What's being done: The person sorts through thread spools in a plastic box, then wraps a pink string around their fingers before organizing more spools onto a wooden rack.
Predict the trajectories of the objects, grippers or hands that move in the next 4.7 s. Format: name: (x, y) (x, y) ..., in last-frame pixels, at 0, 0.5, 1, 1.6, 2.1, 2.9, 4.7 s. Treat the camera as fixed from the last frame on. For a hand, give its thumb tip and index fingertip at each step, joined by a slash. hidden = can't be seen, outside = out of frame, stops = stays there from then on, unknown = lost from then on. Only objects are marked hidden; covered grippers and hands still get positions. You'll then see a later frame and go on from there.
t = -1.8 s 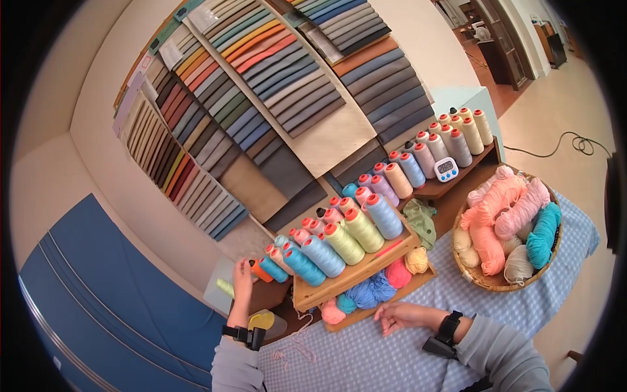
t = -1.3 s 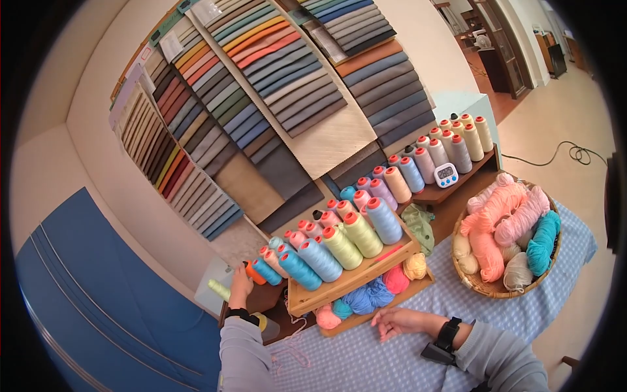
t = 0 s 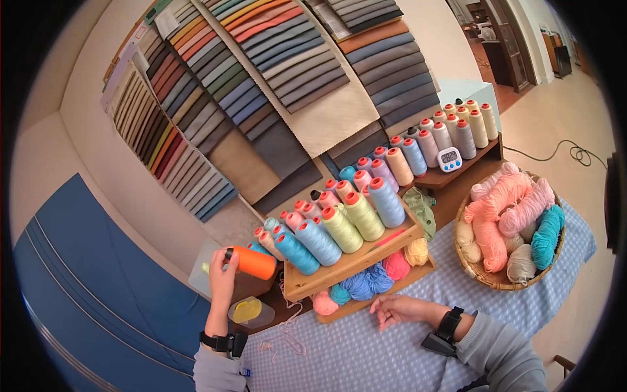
orange thread cone with black tip: (253, 263) (256, 266) (248, 272) (251, 246) stops
left hand: (235, 254)/(234, 252) (247, 256)/(238, 255) (244, 263)/(234, 263) (244, 240)/(247, 238) (225, 249)/(222, 245) (370, 315)/(372, 304) (378, 315)/(378, 299)

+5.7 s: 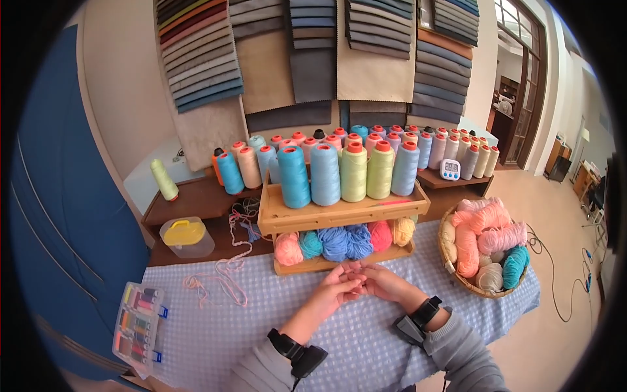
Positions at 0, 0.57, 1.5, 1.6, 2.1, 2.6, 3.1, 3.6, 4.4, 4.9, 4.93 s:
left hand: (357, 280)/(358, 264) (351, 282)/(353, 267) (288, 280)/(279, 282) (289, 282)/(280, 284) (317, 290)/(311, 288) (324, 292)/(328, 288) (308, 303)/(303, 300) outside/(192, 391) (339, 276)/(345, 266) (330, 270)/(342, 264) (331, 270)/(343, 264)

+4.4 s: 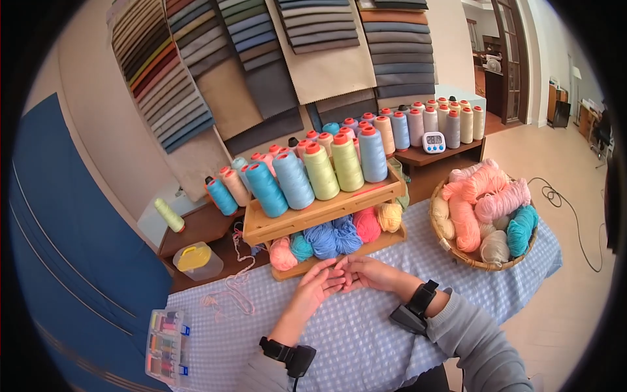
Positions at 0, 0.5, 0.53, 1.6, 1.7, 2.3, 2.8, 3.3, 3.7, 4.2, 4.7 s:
left hand: (327, 273)/(335, 263) (317, 268)/(332, 261) (317, 269)/(332, 261) (324, 275)/(339, 264) (326, 277)/(344, 267) (329, 280)/(346, 270) (298, 304)/(304, 300) outside outside (353, 312)/(358, 286) (305, 269)/(336, 261)
right hand: (347, 267)/(338, 269) (344, 267)/(334, 271) (344, 267)/(334, 271) (337, 277)/(339, 284) (335, 280)/(339, 288) (336, 279)/(343, 292) (342, 274)/(333, 284) (341, 274)/(333, 283) (342, 274)/(334, 282) (343, 265)/(332, 278) (349, 249)/(330, 272)

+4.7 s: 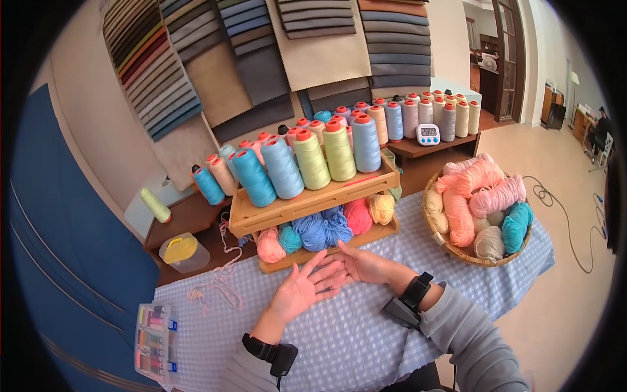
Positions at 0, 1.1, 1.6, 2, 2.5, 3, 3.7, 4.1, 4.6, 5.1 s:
left hand: (294, 262)/(327, 254) (288, 260)/(315, 251) (290, 263)/(323, 253) (291, 286)/(339, 293) (308, 312)/(333, 324) (308, 308)/(331, 317) (308, 303)/(339, 284) unknown
right hand: (340, 241)/(320, 264) (336, 264)/(323, 277) (330, 274)/(320, 279) (331, 293)/(318, 287) (332, 298)/(314, 293) (326, 291)/(312, 288) (329, 291)/(314, 284) (331, 286)/(322, 287) stops

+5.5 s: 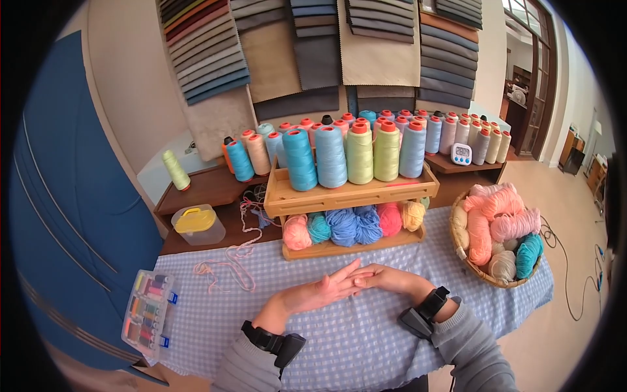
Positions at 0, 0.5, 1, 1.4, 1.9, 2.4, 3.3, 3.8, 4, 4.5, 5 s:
clear plastic box of thread spools: (149, 313) (149, 313) (149, 313) (152, 316) (148, 312) (146, 307) (167, 299) (263, 309) (312, 310) (326, 302) (333, 305)
left hand: (323, 275)/(360, 263) (338, 268)/(363, 259) (300, 302)/(309, 286) (137, 311)/(130, 302) (130, 333)/(138, 346) (121, 326)/(127, 324) (129, 319)/(138, 310) (205, 310)/(217, 303) (255, 306)/(261, 292) (271, 308)/(260, 296) (288, 328)/(269, 303)

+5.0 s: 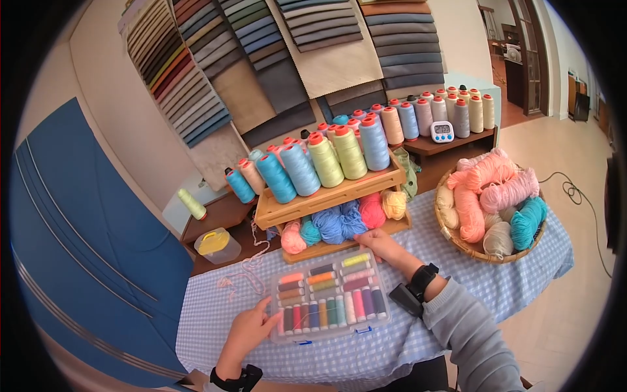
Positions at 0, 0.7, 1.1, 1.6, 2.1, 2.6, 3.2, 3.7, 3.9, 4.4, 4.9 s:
left hand: (282, 318)/(268, 299) (260, 301)/(259, 287) (234, 267)/(238, 255) (269, 273)/(274, 272) (278, 258)/(284, 267) (285, 258)/(292, 272) (282, 261)/(292, 275) (284, 261)/(294, 274) (284, 260)/(295, 273) (286, 261)/(298, 272) (264, 251)/(283, 262)
right hand: (356, 235)/(359, 253) (357, 232)/(354, 251) (362, 229)/(358, 252) (363, 227)/(361, 250) (372, 218)/(368, 243) (370, 222)/(369, 246) (370, 216)/(368, 241) (372, 220)/(368, 241) (371, 220)/(368, 240) stops

